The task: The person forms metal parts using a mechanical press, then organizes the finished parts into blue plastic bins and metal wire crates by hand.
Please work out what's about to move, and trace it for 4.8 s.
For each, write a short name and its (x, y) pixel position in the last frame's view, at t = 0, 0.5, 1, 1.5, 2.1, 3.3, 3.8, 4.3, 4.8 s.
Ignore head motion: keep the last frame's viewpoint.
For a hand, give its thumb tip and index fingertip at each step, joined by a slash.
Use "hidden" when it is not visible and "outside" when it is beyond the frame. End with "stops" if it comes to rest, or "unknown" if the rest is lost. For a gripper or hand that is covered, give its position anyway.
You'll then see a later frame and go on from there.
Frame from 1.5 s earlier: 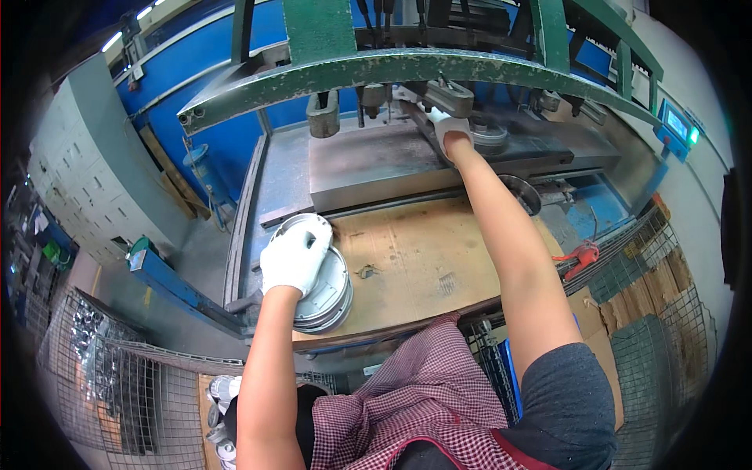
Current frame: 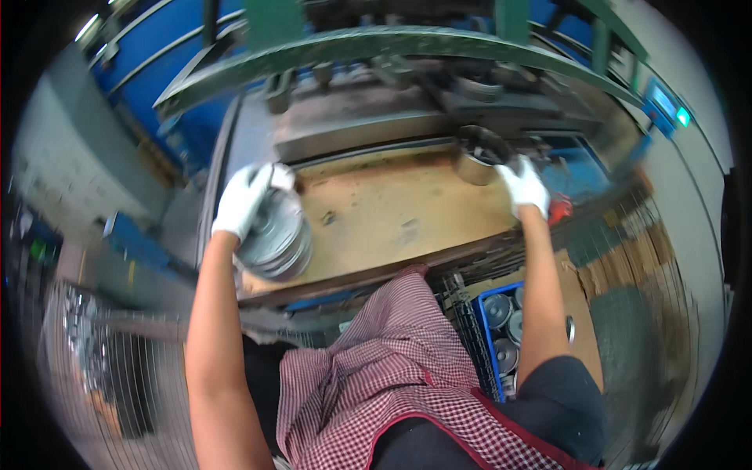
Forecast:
red air blow gun: (559, 209) (559, 209) (559, 209) (559, 209) (559, 209) (449, 302) (401, 308) (409, 314) (408, 316)
left hand: (267, 171)/(270, 169) (204, 279)/(202, 289) (193, 280)/(192, 284) (193, 295)/(198, 307) (197, 309)/(201, 317) (190, 259)/(186, 269) (188, 252)/(181, 262) (191, 254)/(192, 270) (195, 251)/(193, 264)
right hand: (503, 167)/(524, 156) (510, 185)/(516, 199) (525, 183)/(531, 199) (534, 183)/(538, 198) (544, 195)/(550, 196) (444, 319)/(447, 302) (398, 309)/(410, 312) (405, 317)/(418, 320) (402, 314)/(419, 322)

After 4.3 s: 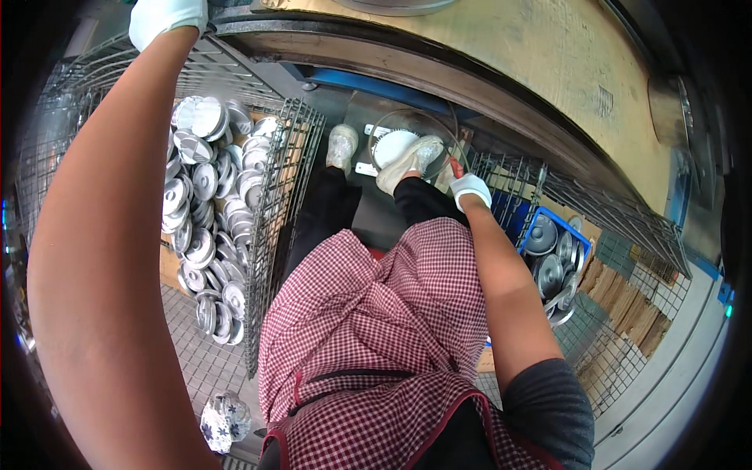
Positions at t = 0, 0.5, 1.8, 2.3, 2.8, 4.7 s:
red air blow gun: (457, 168) (455, 170) (392, 156) (403, 170) (456, 167) (414, 177)
right hand: (454, 170)/(462, 183) (452, 165)/(460, 184) (427, 180)/(437, 180) (405, 179)/(417, 177) (450, 161)/(461, 181) (423, 191)/(433, 183)

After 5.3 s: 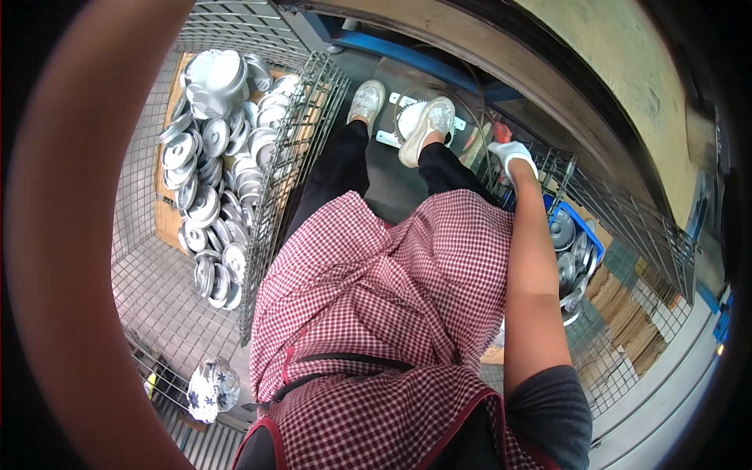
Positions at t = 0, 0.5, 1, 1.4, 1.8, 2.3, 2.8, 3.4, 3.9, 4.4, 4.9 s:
red air blow gun: (501, 134) (487, 141) (488, 143) (511, 154) (566, 272) (527, 356) (531, 345) (434, 281) outside (490, 455) (523, 395)
right hand: (488, 146)/(498, 157) (473, 152)/(482, 163) (479, 156)/(491, 166) (501, 163)/(517, 163) (542, 265)/(562, 256) (511, 344)/(527, 340) (518, 334)/(522, 321) (463, 398)/(460, 396) (466, 396)/(468, 390) (483, 391)/(489, 383) (479, 377)/(484, 369)

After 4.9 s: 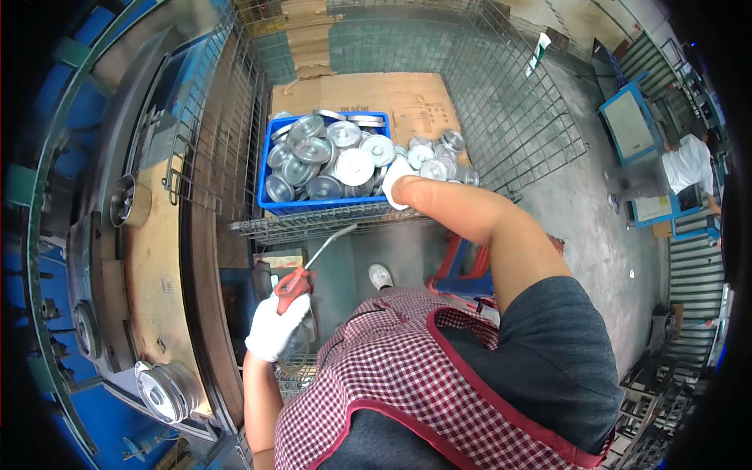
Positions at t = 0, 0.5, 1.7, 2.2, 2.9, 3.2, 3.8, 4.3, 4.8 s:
red air blow gun: (293, 286) (246, 384) (283, 305) (374, 201) (300, 289) (310, 284) (270, 281) (250, 329) (247, 421)
left hand: (305, 299)/(310, 299) (247, 388)/(252, 384) (283, 318)/(267, 295) (252, 358)/(245, 350) (289, 359)/(292, 361) (303, 357)/(307, 363) (340, 386)/(348, 392) (297, 392)/(298, 388) (245, 439)/(235, 435)
right hand: (396, 191)/(393, 186) (417, 215)/(425, 206) (324, 332)/(303, 281) (365, 236)/(327, 250) (274, 384)/(269, 388) (306, 350)/(295, 343) (245, 350)/(262, 348) (250, 403)/(239, 394) (259, 466)/(229, 463)

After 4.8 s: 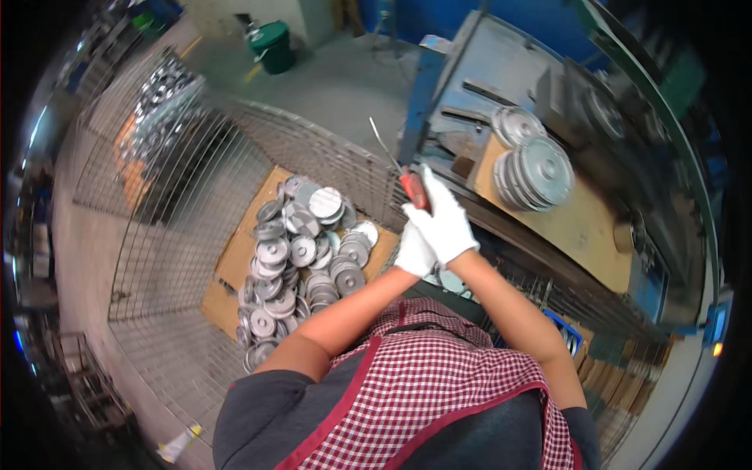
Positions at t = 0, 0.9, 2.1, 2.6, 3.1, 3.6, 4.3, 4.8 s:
red air blow gun: (412, 187) (356, 158) hidden hidden hidden hidden hidden hidden
blue plastic bin: (562, 335) (562, 335) (562, 335) (537, 369) (539, 373) (546, 425) (566, 419) (550, 428)
left hand: (439, 214)/(442, 198) (401, 240)/(383, 216) (539, 310)/(531, 301) (557, 308)/(537, 302) (556, 298)/(544, 299) (569, 361)/(554, 355) (575, 385)/(573, 374) (563, 391)/(544, 399)
right hand: (407, 210)/(427, 167) (445, 428)/(440, 431) (447, 416)/(437, 416) (478, 418)/(466, 420) (496, 400)/(481, 409) (489, 441)/(479, 450) (537, 433)/(526, 435) (511, 458)/(499, 459)

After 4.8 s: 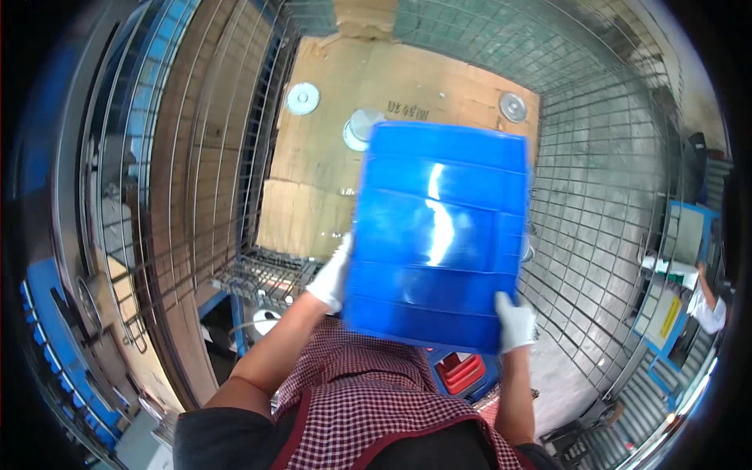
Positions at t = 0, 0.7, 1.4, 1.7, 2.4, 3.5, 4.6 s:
blue plastic bin: (438, 235) (504, 240) (371, 213) (338, 216) (562, 264) (343, 207) (309, 221)
left hand: (346, 231)/(378, 240) (394, 245)/(410, 259) (241, 203)/(241, 222) (169, 229)/(166, 238) (367, 238)/(376, 239) (227, 237)/(217, 227) (270, 277)/(267, 274)
right hand: (499, 292)/(502, 294) (596, 277)/(583, 282) (475, 293)/(462, 297) (465, 282)/(454, 280) (596, 436)/(591, 418) (435, 283)/(444, 275) (379, 287)/(385, 290)

